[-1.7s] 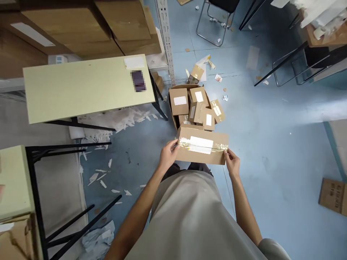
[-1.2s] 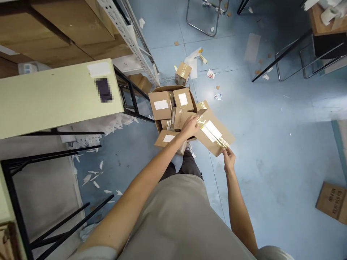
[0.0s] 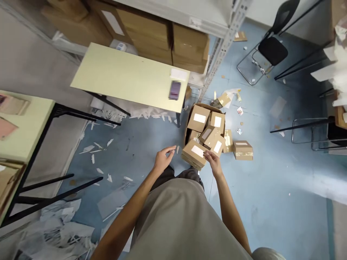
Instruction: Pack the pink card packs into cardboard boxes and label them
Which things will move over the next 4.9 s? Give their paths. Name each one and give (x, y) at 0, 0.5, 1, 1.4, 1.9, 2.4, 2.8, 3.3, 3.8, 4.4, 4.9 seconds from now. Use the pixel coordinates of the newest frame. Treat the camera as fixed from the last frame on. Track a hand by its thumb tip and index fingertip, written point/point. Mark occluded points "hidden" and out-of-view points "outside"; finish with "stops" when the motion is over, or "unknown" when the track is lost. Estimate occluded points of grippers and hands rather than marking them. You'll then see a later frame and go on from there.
pink card pack: (6, 129) (6, 129) (6, 129) (6, 129) (0, 134) outside outside (76, 53) (79, 35) (76, 43) (82, 44)
left hand: (174, 150)/(177, 148) (64, 142)/(78, 139) outside outside outside unknown
right hand: (207, 152)/(205, 151) (117, 133)/(125, 131) outside/(7, 97) outside outside outside outside (60, 39)/(76, 49) (48, 14)/(63, 28) (55, 15)/(71, 23) (56, 19)/(68, 32)

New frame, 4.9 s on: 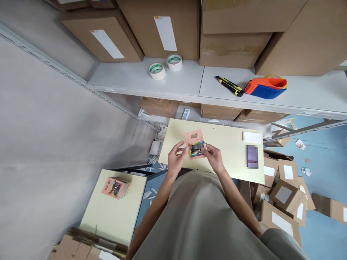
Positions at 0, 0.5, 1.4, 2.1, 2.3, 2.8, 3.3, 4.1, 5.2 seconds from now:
pink card pack: (196, 144) (196, 146) (192, 146) (190, 149) (198, 145) (188, 145) (171, 148) (178, 132) hidden
left hand: (189, 147)/(186, 142) (188, 151)/(185, 143) (183, 151)/(182, 149) (181, 151)/(184, 150) (192, 157)/(196, 156) (179, 148)/(179, 145) (175, 151)/(177, 151) (167, 143)/(170, 138) (167, 155)/(168, 155)
right hand: (201, 147)/(198, 146) (205, 148)/(202, 146) (204, 148)/(202, 143) (202, 150)/(199, 154) (195, 153)/(196, 152) (196, 150)/(197, 147) (173, 157)/(170, 156) (180, 137)/(181, 135) (174, 146)/(175, 145)

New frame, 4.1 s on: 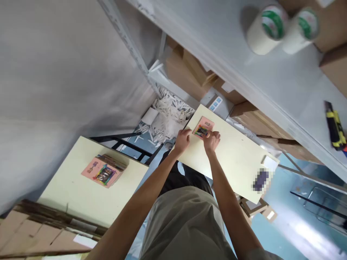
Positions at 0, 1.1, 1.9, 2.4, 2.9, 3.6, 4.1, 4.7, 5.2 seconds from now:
white foam wrapping sheet: (171, 124) (166, 125) (170, 127) (157, 124) (147, 123) (147, 139) (204, 171) (244, 182) (242, 166)
left hand: (187, 136)/(192, 131) (166, 135)/(167, 135) (172, 137)/(173, 136) unknown
right hand: (204, 135)/(206, 133) (177, 128)/(177, 127) (180, 128)/(181, 126) (168, 127)/(169, 126) (155, 115)/(158, 116) (161, 127)/(161, 109) (237, 179)/(227, 154) (282, 196)/(272, 177) (266, 165)/(264, 155)

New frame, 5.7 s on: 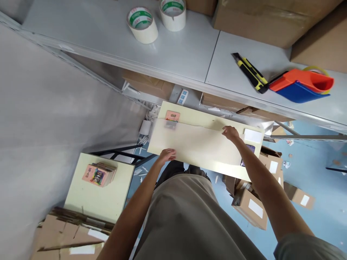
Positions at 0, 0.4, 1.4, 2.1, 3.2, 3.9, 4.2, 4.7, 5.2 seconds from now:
pink card pack: (172, 120) (172, 120) (173, 115) (211, 147) (216, 147) (217, 144) (214, 143) stops
white foam wrapping sheet: (194, 143) (188, 141) (193, 140) (192, 139) (195, 142) (194, 140) (191, 140) (188, 138) (186, 138)
left hand: (176, 150)/(174, 150) (164, 138)/(163, 128) (170, 115)/(169, 116) (209, 143)/(206, 144) (213, 145)/(210, 146) (215, 145)/(212, 150) (210, 146)/(209, 148) (208, 145)/(208, 147) (205, 145)/(206, 146)

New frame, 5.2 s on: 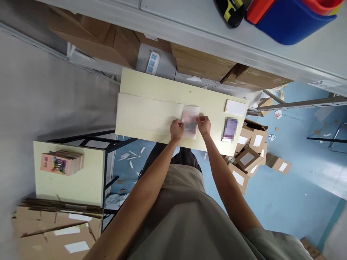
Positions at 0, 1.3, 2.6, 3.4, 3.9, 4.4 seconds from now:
pink card pack: (190, 122) (183, 122) (178, 122) stops
white foam wrapping sheet: (160, 116) (154, 115) stops
yellow and black utility knife: (230, 10) (230, 10) (230, 10) (192, 66) (186, 128) (174, 114)
left hand: (182, 123)/(183, 125) (182, 128)/(181, 128) (195, 98)/(198, 98) (166, 122)/(170, 114) (169, 127)/(171, 117) (164, 118)/(171, 108)
right hand: (196, 117)/(199, 118) (189, 118)/(185, 117) (205, 79)/(203, 72) (202, 82)/(198, 63) (185, 135)/(188, 126) (169, 118)/(175, 111)

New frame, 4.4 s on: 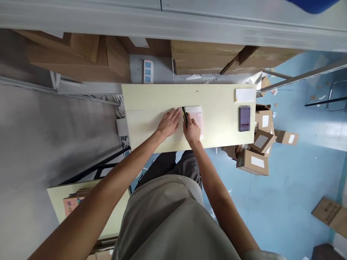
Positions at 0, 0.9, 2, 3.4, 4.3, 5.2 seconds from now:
pink card pack: (195, 123) (195, 123) (195, 123) (200, 122) (237, 111) (231, 128)
white foam wrapping sheet: (160, 124) (160, 124) (160, 124) (191, 119) (211, 106) (205, 118)
yellow and black utility knife: (185, 117) (187, 140) (247, 19) outside stops
left hand: (179, 123)/(182, 111) (181, 124)/(184, 112) (224, 77)/(232, 33) (199, 133)/(194, 125) (237, 118)/(221, 127) (228, 130)/(218, 120)
right hand: (185, 122)/(188, 113) (189, 146)/(189, 136) (243, 47)/(252, 22) (205, 125)/(204, 123) (252, 114)/(244, 109) unknown

